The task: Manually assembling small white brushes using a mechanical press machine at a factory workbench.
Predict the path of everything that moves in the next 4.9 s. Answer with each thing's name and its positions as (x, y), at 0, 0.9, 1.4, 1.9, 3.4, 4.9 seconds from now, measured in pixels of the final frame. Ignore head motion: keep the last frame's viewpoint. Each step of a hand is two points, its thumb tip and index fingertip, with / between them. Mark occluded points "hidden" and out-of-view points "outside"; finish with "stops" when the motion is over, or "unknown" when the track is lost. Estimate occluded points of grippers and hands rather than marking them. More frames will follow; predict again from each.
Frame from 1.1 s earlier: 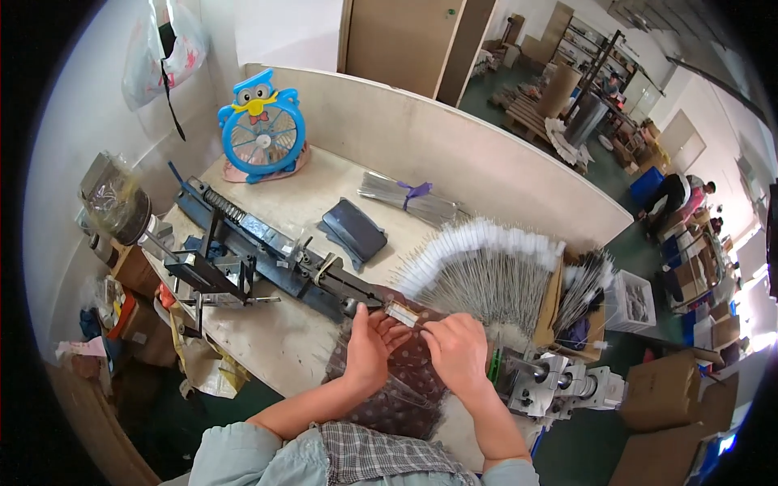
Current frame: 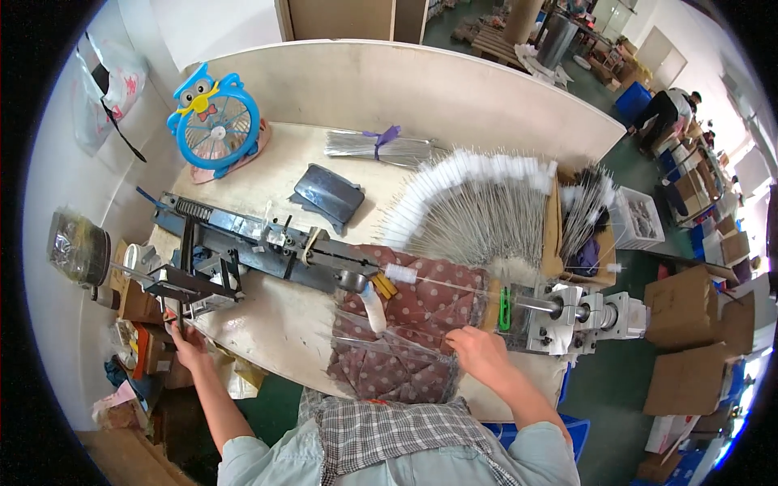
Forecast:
white bristle brush on wire stem: (428, 281) (428, 281) (412, 301) (402, 256) hidden hidden
wire brush stem: hidden (412, 349) (490, 241) (415, 282) stops
small yellow bristle clamp: (384, 287) (384, 287) (384, 287) (384, 287) (384, 287) (439, 287)
left hand: (173, 323)/(185, 324) (349, 329)/(374, 348) (480, 298)/(483, 289) (414, 322)/(417, 308) (307, 300)/(301, 295) (394, 278)/(402, 282)
right hand: (453, 345)/(452, 338) (489, 349)/(485, 341) (520, 276)/(518, 265) (433, 287)/(435, 281) (422, 243)/(425, 240) (448, 287)/(445, 273)

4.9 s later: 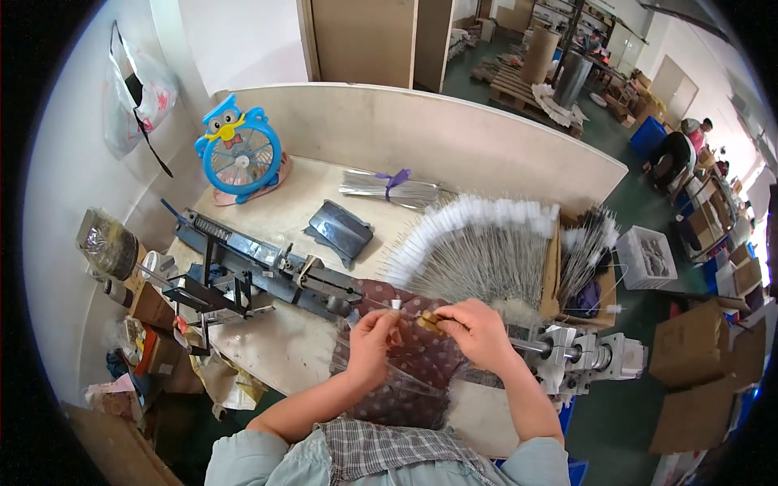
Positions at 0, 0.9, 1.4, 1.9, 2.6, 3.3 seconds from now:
wire brush stem: (410, 311) (380, 304) stops
small yellow bristle clamp: (430, 322) (387, 309) stops
left hand: (393, 312)/(400, 317) (368, 304)/(392, 307) (382, 306)/(390, 307) stops
right hand: (440, 324)/(439, 311) (388, 314)/(394, 292) (395, 314)/(391, 299) (398, 318)/(394, 301) (400, 316)/(400, 300) (396, 319)/(393, 300)

